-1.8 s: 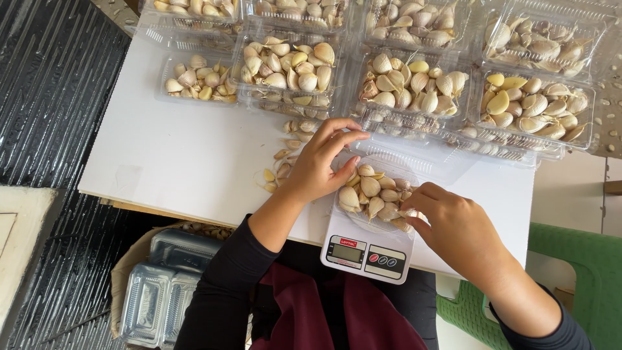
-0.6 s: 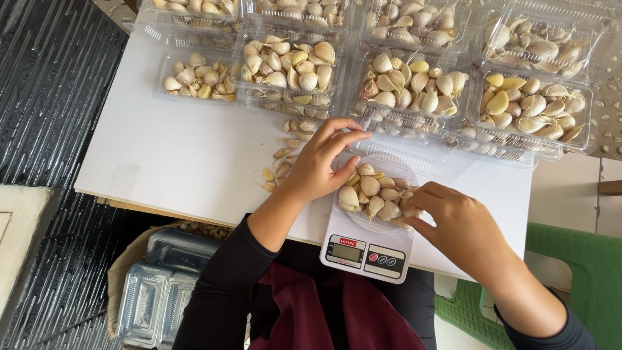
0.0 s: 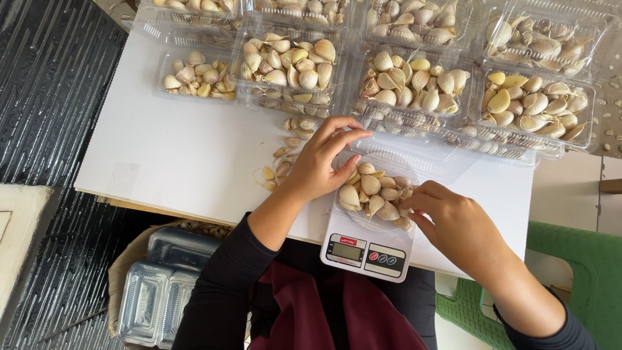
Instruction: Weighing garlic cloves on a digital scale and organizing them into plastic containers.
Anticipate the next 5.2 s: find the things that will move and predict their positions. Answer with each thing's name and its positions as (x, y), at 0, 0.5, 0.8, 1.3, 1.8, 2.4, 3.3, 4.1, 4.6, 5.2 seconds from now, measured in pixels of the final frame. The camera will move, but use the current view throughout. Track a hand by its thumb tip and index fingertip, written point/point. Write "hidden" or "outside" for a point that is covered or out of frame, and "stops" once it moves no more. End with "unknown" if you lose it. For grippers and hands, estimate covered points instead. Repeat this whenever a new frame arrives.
right hand: (412, 213)/(409, 209) (411, 213)/(408, 209) (410, 211)/(406, 208) (413, 206)/(409, 204) (414, 207)/(404, 198) (388, 209)/(388, 187) (397, 210)/(391, 197) (420, 215)/(414, 213) (403, 194)/(395, 180) (403, 192)/(400, 182)

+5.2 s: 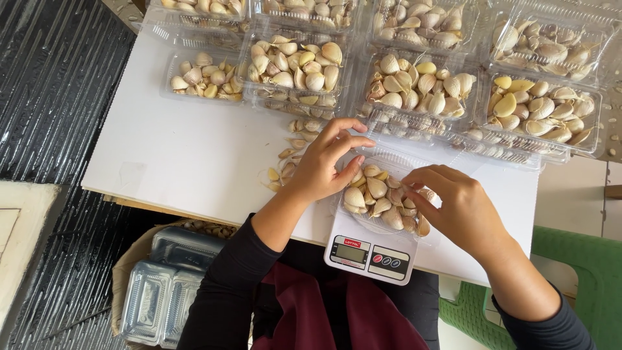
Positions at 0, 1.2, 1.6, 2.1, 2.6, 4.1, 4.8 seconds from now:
clear clamshell container of garlic cloves: (387, 197) (380, 199) (377, 199) (370, 197) (353, 202) (404, 212) (385, 199)
left hand: (361, 156)/(372, 146) (361, 155)/(373, 144) (361, 155)/(372, 144) (316, 131)/(323, 115) (304, 197)/(304, 181) (403, 207)/(411, 195) (320, 183)/(327, 168)
right hand: (407, 194)/(405, 185) (385, 176)/(372, 173) (379, 185)/(371, 175) (374, 193)/(367, 180) (350, 198)/(338, 183) (420, 215)/(418, 214) (409, 208)/(409, 205)

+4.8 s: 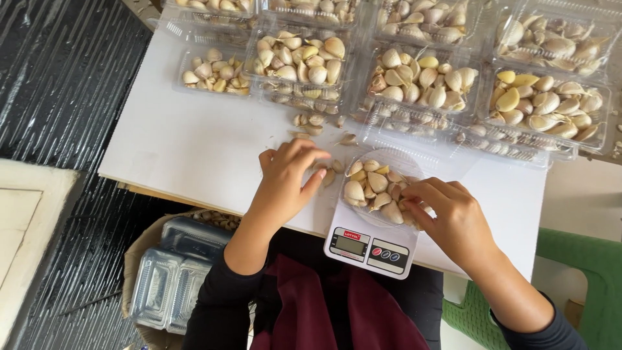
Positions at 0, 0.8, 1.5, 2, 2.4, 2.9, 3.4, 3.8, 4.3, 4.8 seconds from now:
clear clamshell container of garlic cloves: (383, 192) (383, 193) (393, 188) (402, 196) (393, 193) (391, 193) (386, 194) (385, 194) (285, 163) (282, 104)
left hand: (320, 174)/(327, 159) (308, 179)/(320, 173) (410, 211)/(409, 207) (401, 201)/(405, 199) (367, 158)/(370, 131) (353, 152)/(347, 111) (351, 195)/(356, 180) (342, 201)/(334, 157) (246, 188)/(225, 137) (186, 76)/(157, 34)
right hand: (407, 201)/(406, 197) (422, 192)/(419, 182) (418, 211)/(417, 201) (419, 208)/(417, 205) (435, 197)/(435, 188) (485, 177)/(495, 149) (433, 220)/(462, 191) (426, 212)/(431, 186) (332, 165)/(331, 131) (322, 107)/(322, 92)

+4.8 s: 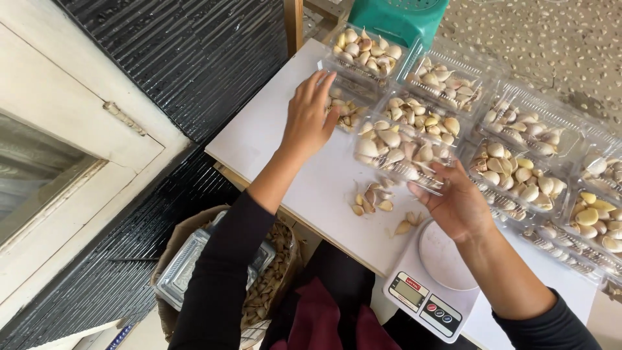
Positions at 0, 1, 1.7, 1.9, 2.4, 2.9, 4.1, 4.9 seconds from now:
clear clamshell container of garlic cloves: (401, 154) (323, 87) (329, 92) (336, 91) stops
clear clamshell container of garlic cloves: (344, 110) (325, 108) hidden hidden hidden hidden hidden (333, 114)
left hand: (336, 107)/(335, 72) (327, 121)/(317, 105) (324, 118)/(315, 107) (323, 116)/(314, 111) (318, 117)/(288, 92) (320, 118)/(289, 87) (319, 118)/(292, 90) (310, 107)/(292, 90)
right hand: (439, 168)/(439, 157) (353, 90)/(353, 97) (349, 92)/(352, 104) (355, 91)/(353, 101) (354, 96)/(359, 110) (351, 102)/(367, 107) (351, 135)/(363, 122) (347, 132)/(358, 118)

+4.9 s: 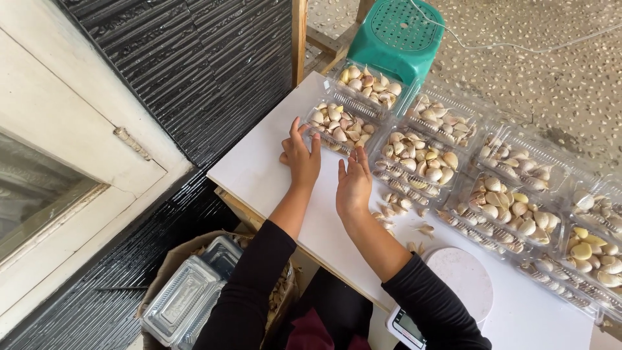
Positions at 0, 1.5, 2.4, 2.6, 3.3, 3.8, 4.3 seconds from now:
left hand: (316, 137)/(299, 120) (312, 141)/(306, 121) (309, 142)/(300, 125) (302, 154)/(290, 135) (245, 332)/(234, 315) (241, 327)/(233, 315) (242, 326)/(238, 317)
right hand: (353, 162)/(362, 149) (350, 176)/(363, 167) (346, 184)/(347, 169) (327, 201)/(324, 190) (242, 309)/(234, 299) (249, 310)/(238, 302) (247, 314)/(239, 302)

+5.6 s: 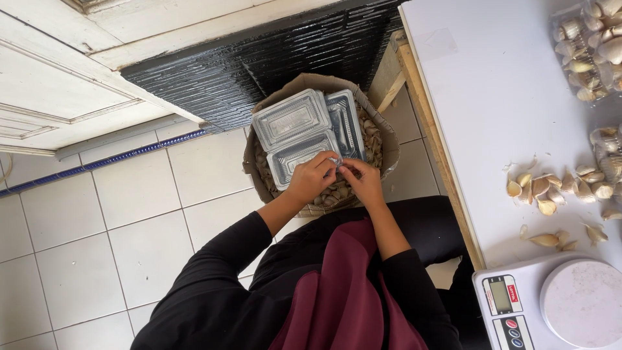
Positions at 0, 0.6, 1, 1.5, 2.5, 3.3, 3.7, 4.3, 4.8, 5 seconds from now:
empty clear plastic clamshell container: (297, 139) (297, 139) (296, 139) (297, 138) (300, 138) (303, 130) (341, 138) (569, 247) (620, 304) outside
left hand: (331, 166)/(333, 168) (336, 171)/(340, 161) (335, 170)/(338, 162) (332, 169)/(333, 166) (336, 169)/(332, 169) (315, 151)/(315, 153) (353, 182)/(351, 186) (495, 282)/(501, 283) (595, 303)/outside (598, 296)/outside
right hand: (341, 166)/(340, 160) (341, 167)/(338, 161) (341, 166)/(337, 163) (340, 169)/(340, 165) (343, 169)/(342, 172) (345, 169)/(346, 172) (378, 152)/(357, 150) (596, 283)/(598, 271) outside outside

